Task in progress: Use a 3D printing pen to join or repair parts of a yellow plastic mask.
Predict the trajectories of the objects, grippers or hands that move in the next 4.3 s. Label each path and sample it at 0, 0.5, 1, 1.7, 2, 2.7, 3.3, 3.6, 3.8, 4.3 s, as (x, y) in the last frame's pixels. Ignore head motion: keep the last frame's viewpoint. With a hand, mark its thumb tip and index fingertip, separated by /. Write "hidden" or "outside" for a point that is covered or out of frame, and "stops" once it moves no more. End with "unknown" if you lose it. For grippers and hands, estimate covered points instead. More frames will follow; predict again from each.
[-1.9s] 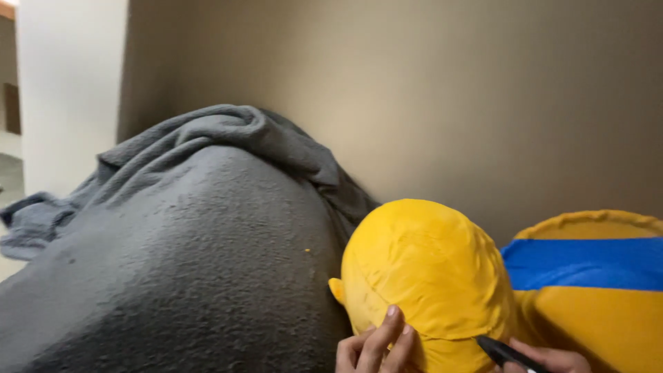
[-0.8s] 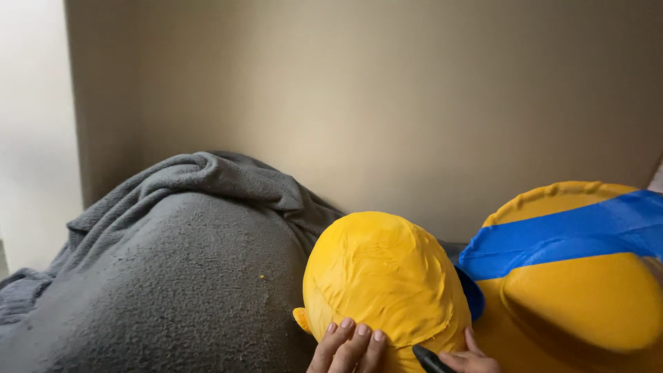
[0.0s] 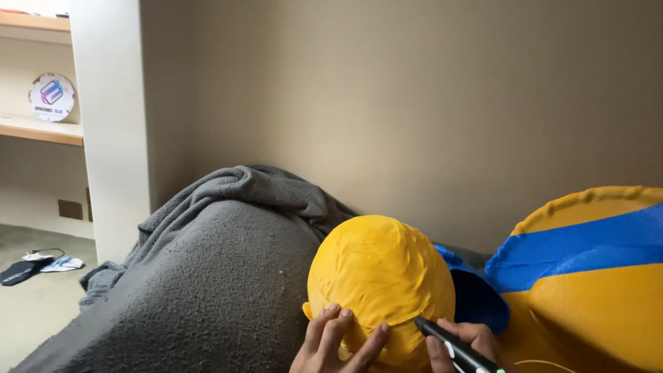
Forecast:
black and white 3D printing pen: (461, 350) (459, 353) (421, 352) (429, 346) (440, 347) (405, 351) (437, 349) (430, 350) (428, 351) (423, 352)
right hand: (435, 330)/(449, 327) (423, 328)/(437, 326) (404, 348)/(424, 333) (412, 346)/(433, 332) (420, 345)/(442, 333) (400, 355)/(415, 331) (416, 347)/(437, 335) (413, 348)/(435, 336) stops

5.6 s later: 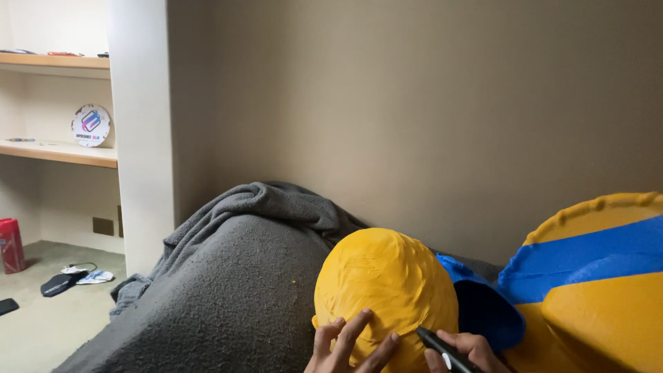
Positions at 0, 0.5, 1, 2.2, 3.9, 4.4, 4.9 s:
yellow plastic head mask: (385, 299) (387, 299) (382, 302) (382, 301) hidden hidden (345, 315)
black and white 3D printing pen: (450, 353) (451, 353) (452, 353) (475, 346) hidden hidden (486, 328)
left hand: (377, 350)/(391, 337) (375, 346)/(385, 331) (379, 345)/(403, 335) (390, 343)/(409, 331) unknown

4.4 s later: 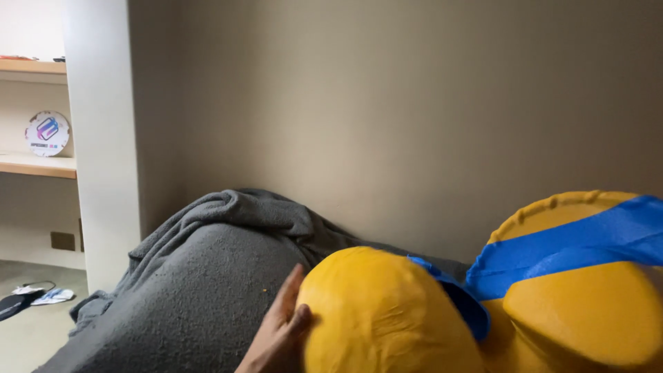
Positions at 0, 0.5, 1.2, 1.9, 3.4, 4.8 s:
black and white 3D printing pen: hidden (472, 333) (468, 298) (453, 280) (452, 271) (467, 304)

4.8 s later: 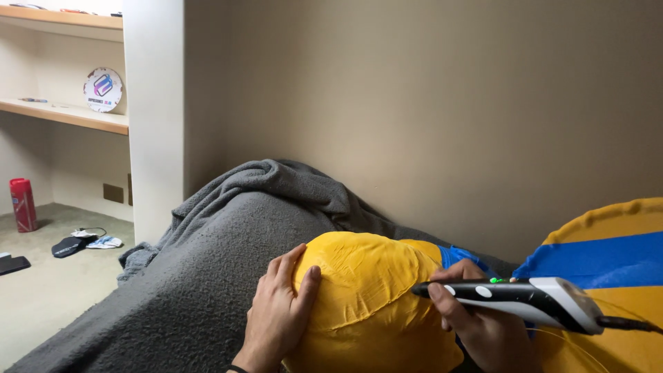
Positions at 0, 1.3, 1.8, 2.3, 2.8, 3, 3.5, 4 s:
yellow plastic head mask: (371, 303) (376, 295) (404, 289) (409, 285) stops
black and white 3D printing pen: (513, 300) (494, 324) (556, 311) (544, 347) (537, 340) (532, 335) (528, 336) (517, 330)
left hand: (313, 269)/(301, 245) (320, 271)/(315, 237) (380, 347)/(336, 259) (397, 336)/(353, 246) (403, 339)/(356, 243) (403, 337)/(356, 242) (410, 342)/(359, 248) (410, 340)/(360, 246)
right hand: (434, 287)/(436, 283) (421, 301)/(427, 295) (495, 282)/(494, 275) (493, 318)/(498, 311) (485, 310)/(490, 307) (483, 307)/(489, 305) stops

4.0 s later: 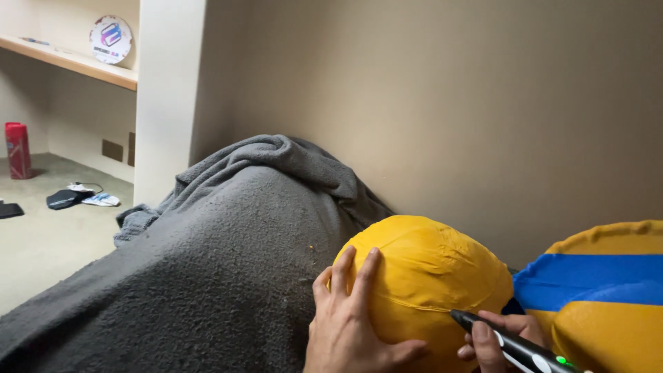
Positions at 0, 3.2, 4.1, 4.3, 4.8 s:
yellow plastic head mask: (425, 294) (399, 277) (386, 301) stops
black and white 3D printing pen: (518, 349) hidden (559, 286) (544, 278) (539, 275)
left hand: (416, 351)/(373, 247) (344, 319)/(315, 250) (392, 359)/(320, 311) (398, 358)/(324, 310) (401, 357)/(328, 311)

